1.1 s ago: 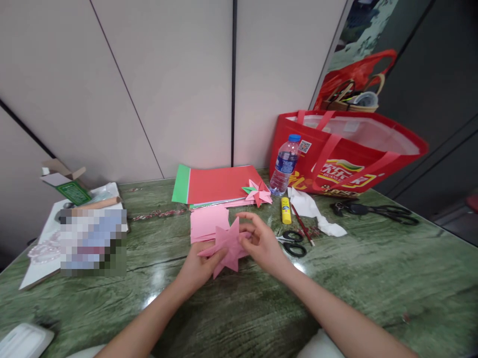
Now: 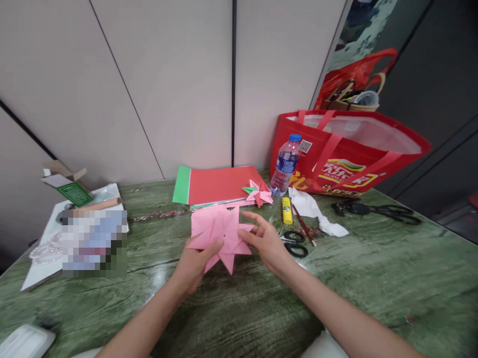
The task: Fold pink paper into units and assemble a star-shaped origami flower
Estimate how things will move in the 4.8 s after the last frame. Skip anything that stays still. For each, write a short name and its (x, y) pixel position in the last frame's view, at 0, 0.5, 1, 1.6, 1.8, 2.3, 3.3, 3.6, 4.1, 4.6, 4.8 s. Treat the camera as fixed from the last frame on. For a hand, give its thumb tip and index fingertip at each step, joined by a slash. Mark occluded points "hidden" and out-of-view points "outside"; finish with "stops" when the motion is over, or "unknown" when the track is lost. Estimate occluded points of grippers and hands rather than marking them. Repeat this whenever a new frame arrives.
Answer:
large pink origami star: (223, 236) (223, 239) (223, 240) (223, 241) (223, 241) (224, 241) (227, 246) (226, 246) (227, 245) (231, 248) (231, 250)
left hand: (225, 240)/(227, 229) (225, 246)/(221, 264) (224, 247)/(231, 253) (225, 247)/(233, 255) (225, 248)/(234, 250) (224, 248)/(233, 252) (233, 252)/(229, 265) (233, 250)/(230, 263) (231, 250)/(227, 269) (233, 253)/(224, 275) (233, 253)/(224, 273)
right hand: (239, 232)/(243, 215) (243, 235)/(243, 225) (235, 244)/(232, 237) (237, 245)/(232, 245) (236, 246)/(232, 249) (235, 247)/(232, 253) (236, 242)/(234, 239) (233, 247)/(228, 238) (232, 242)/(235, 246) (234, 247)/(232, 244) (237, 244)/(231, 241)

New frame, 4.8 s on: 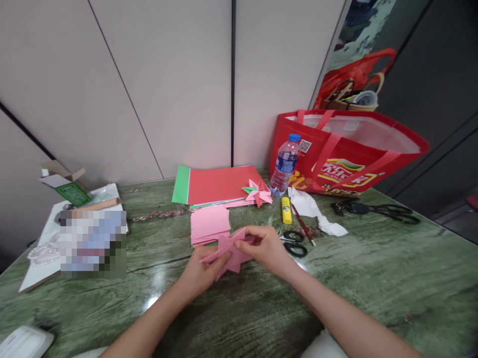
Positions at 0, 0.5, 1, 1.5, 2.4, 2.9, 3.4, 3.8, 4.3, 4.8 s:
large pink origami star: (230, 250) (218, 234) (228, 230) (226, 240) (222, 247) (226, 246) (227, 249) (229, 253) (230, 260) (230, 266)
left hand: (233, 253)/(223, 273) (221, 238)/(223, 236) (226, 244)/(232, 238) (227, 247)/(219, 266) (227, 253)/(233, 254) (224, 251)/(221, 249) (226, 252)/(228, 252) (228, 251)/(229, 252) (230, 255)/(232, 255) (232, 262)/(226, 263)
right hand: (236, 243)/(231, 241) (232, 244)/(234, 220) (244, 227)/(244, 214) (244, 233)/(247, 222) (238, 244)/(229, 249) (240, 245)/(228, 246) (240, 240)/(237, 236) (237, 241)/(228, 236) (234, 250)/(229, 246) (232, 256)/(231, 253)

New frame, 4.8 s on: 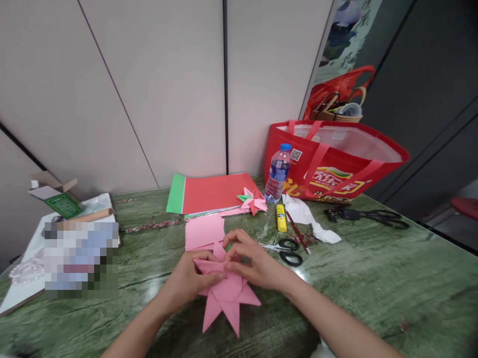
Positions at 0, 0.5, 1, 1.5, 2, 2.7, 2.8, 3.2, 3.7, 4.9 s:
large pink origami star: (225, 279) (226, 283) (224, 281) (225, 284) (223, 285) (224, 287) (226, 287) (225, 275) (224, 267) (228, 284)
left hand: (227, 275)/(221, 276) (227, 278)/(215, 278) (226, 275)/(218, 273) (227, 278)/(217, 276) (226, 280)/(214, 278) (229, 279)/(218, 279) (229, 278)/(217, 279) (228, 268)/(220, 274) (228, 266)/(224, 249) (226, 264)/(217, 282)
right hand: (226, 269)/(226, 265) (227, 269)/(227, 272) (225, 266)/(220, 260) (226, 269)/(227, 274) (225, 276)/(222, 269) (228, 272)/(237, 284) (228, 271)/(236, 283) (225, 264)/(229, 257) (226, 265)/(230, 233) (233, 266)/(228, 245)

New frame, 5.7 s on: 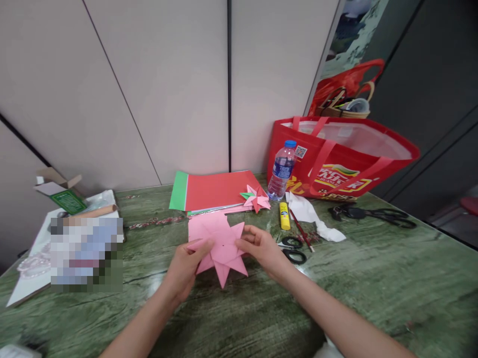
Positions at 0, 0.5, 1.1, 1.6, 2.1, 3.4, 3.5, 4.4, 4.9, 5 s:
large pink origami star: (223, 246) (221, 256) (225, 239) (226, 244) (229, 278) (229, 256) (229, 237) (220, 244) (219, 247) (218, 243)
left hand: (217, 242)/(222, 241) (216, 243)/(213, 255) (208, 232)/(215, 235) (218, 243)/(219, 246) (228, 272)/(232, 259) (222, 257)/(226, 250) (218, 245)/(218, 236) (220, 245)/(222, 239) stops
right hand: (235, 244)/(235, 234) (228, 265)/(225, 254) (232, 251)/(230, 238) (236, 248)/(236, 237) (235, 285)/(232, 270) (242, 248)/(235, 244) (244, 234)/(239, 233) (231, 253)/(238, 221) (231, 255)/(231, 241) (233, 246)/(236, 234)

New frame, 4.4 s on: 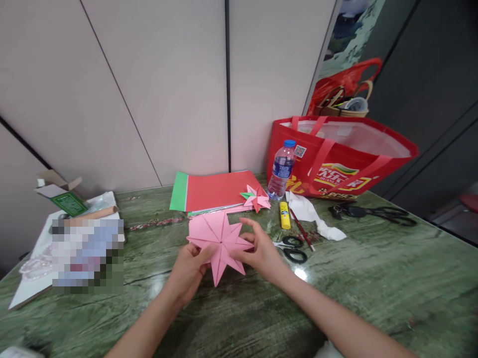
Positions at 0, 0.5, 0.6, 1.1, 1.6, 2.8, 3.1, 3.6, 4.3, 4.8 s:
large pink origami star: (221, 244) (219, 247) (219, 243) (239, 205) (254, 200) (255, 214) stops
pink square paper sheet: (199, 226) (199, 226) (199, 226) (199, 226) (199, 226) (208, 229) (208, 231) (207, 231) (202, 213) (225, 227)
left hand: (220, 245)/(223, 239) (220, 244)/(222, 241) (218, 242)/(221, 241) (213, 240)/(210, 231) (216, 244)/(215, 236) (204, 247)/(204, 229) (202, 247)/(205, 236) (198, 242)/(205, 246) (190, 227)/(195, 219) (210, 245)/(217, 236)
right hand: (232, 253)/(239, 221) (232, 255)/(232, 241) (233, 246)/(236, 234) (256, 220)/(248, 220) (265, 216)/(265, 208) (263, 227)/(263, 213) (269, 282)/(271, 294) (345, 349)/(334, 332) (228, 222)/(230, 195) (226, 255)/(223, 230)

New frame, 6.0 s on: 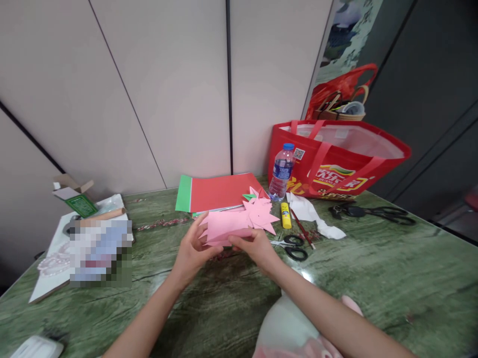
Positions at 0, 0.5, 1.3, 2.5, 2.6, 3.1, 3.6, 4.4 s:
pink square paper sheet: (227, 227) (223, 238) (222, 238) (222, 240) (222, 241) (222, 240) (223, 245) (223, 245)
left hand: (224, 247)/(210, 211) (223, 245)/(221, 237) (217, 237)/(210, 225) (217, 236)/(211, 229) (217, 236)/(211, 229) (216, 236)/(212, 229) (219, 238)/(215, 232) (219, 238)/(216, 232)
right hand: (228, 239)/(227, 239) (226, 241)/(224, 243) (228, 243)/(228, 228) (228, 243)/(230, 232) (227, 243)/(230, 232) (227, 243)/(231, 234) (229, 238)/(230, 238) (229, 239)/(230, 238)

